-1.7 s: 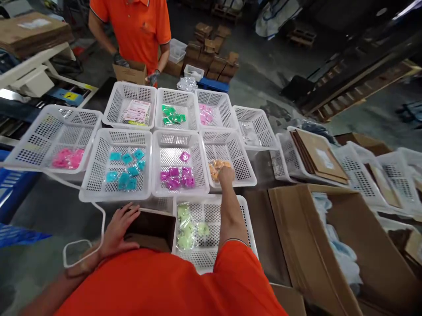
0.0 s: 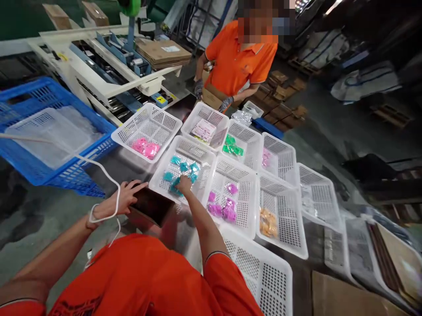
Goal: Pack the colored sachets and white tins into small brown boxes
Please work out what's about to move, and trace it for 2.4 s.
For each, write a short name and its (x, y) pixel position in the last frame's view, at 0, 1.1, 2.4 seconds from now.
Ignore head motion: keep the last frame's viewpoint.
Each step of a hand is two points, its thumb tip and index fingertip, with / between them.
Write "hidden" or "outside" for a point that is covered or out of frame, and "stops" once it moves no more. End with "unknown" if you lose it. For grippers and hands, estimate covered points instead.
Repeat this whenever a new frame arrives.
left hand: (129, 208)/(131, 206) (140, 217)/(144, 199) (133, 213)/(145, 191)
right hand: (176, 186)/(178, 179) (158, 148)/(157, 149) (208, 135)/(209, 138)

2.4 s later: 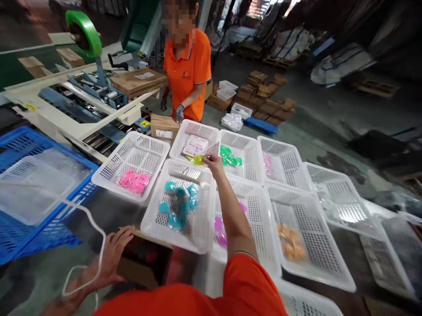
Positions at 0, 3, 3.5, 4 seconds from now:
small brown cardboard box: (145, 262) hidden hidden (216, 298)

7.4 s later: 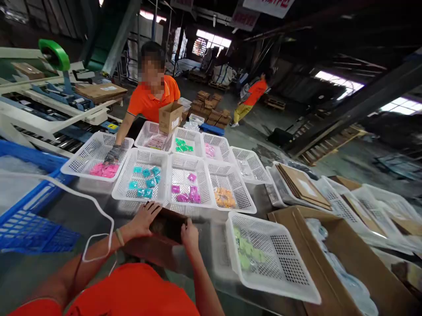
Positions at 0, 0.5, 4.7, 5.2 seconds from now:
small brown cardboard box: (167, 228) (146, 223) (153, 220) (156, 224)
white basket of light green sachets: (269, 256) (269, 256) (270, 188) (266, 180)
left hand: (150, 235)/(162, 208) (131, 231)/(140, 203) (141, 224)/(146, 200) (144, 225)/(148, 203)
right hand: (184, 225)/(182, 224) (164, 216)/(162, 214) (269, 208)/(274, 209) (255, 188)/(260, 191)

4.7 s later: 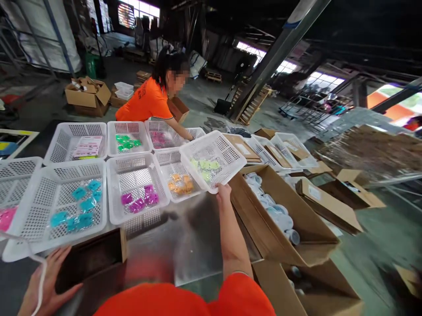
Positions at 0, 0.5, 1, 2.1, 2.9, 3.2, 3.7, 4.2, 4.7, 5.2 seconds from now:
small brown cardboard box: (91, 261) (97, 264) (102, 258) (95, 257) (91, 255) (88, 261) (89, 250) (89, 254) (92, 250) (95, 252)
white basket of light green sachets: (213, 161) (208, 154) (204, 154) stops
left hand: (76, 275)/(67, 246) (77, 277)/(75, 245) (84, 280)/(82, 246) (24, 292)/(30, 258) (17, 251)/(38, 239) (76, 255)/(82, 231) (88, 248)/(94, 229) (86, 249)/(95, 229) (89, 249)/(97, 230) (92, 251)/(99, 228)
right hand: (214, 181)/(218, 180) (201, 166)/(206, 167) unknown

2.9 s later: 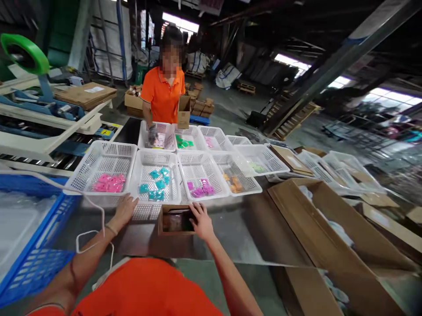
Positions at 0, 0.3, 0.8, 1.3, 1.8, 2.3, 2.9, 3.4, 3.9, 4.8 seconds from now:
left hand: (134, 204)/(141, 201) (176, 215)/(176, 200) (176, 214)/(176, 203) (175, 215)/(176, 203) (175, 216)/(177, 204) (177, 218)/(180, 203) (183, 221)/(183, 202) stops
right hand: (194, 219)/(188, 205) (191, 222)/(184, 205) (185, 220)/(181, 203) (185, 220)/(181, 203) (188, 221)/(182, 203) (190, 220)/(183, 205) (191, 218)/(184, 205) (193, 218)/(186, 205) (193, 218)/(185, 202) (191, 220)/(184, 205)

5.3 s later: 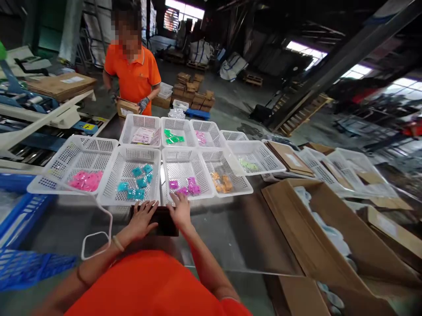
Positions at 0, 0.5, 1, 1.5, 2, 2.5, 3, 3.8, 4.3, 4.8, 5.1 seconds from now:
thin white strip: hidden (163, 161) (161, 180) hidden hidden hidden hidden hidden (160, 224) (154, 221) (153, 220)
left hand: (154, 220)/(159, 204) (156, 222)/(161, 204) (159, 224)/(162, 204) (155, 223)/(160, 205) (151, 217)/(154, 202) (152, 218)/(157, 203) (154, 221)/(159, 202) (138, 207)/(142, 196) (154, 224)/(157, 228) (140, 215)/(142, 216) (139, 225)/(136, 225)
right hand: (168, 204)/(167, 194) (161, 159)/(163, 164) (160, 161)/(162, 172) (164, 211)/(161, 207) (161, 213)/(159, 207) (163, 214)/(159, 207) (165, 214)/(161, 205) (163, 225)/(162, 224) (165, 227)/(165, 225) (168, 232)/(165, 227) (167, 231)/(163, 228)

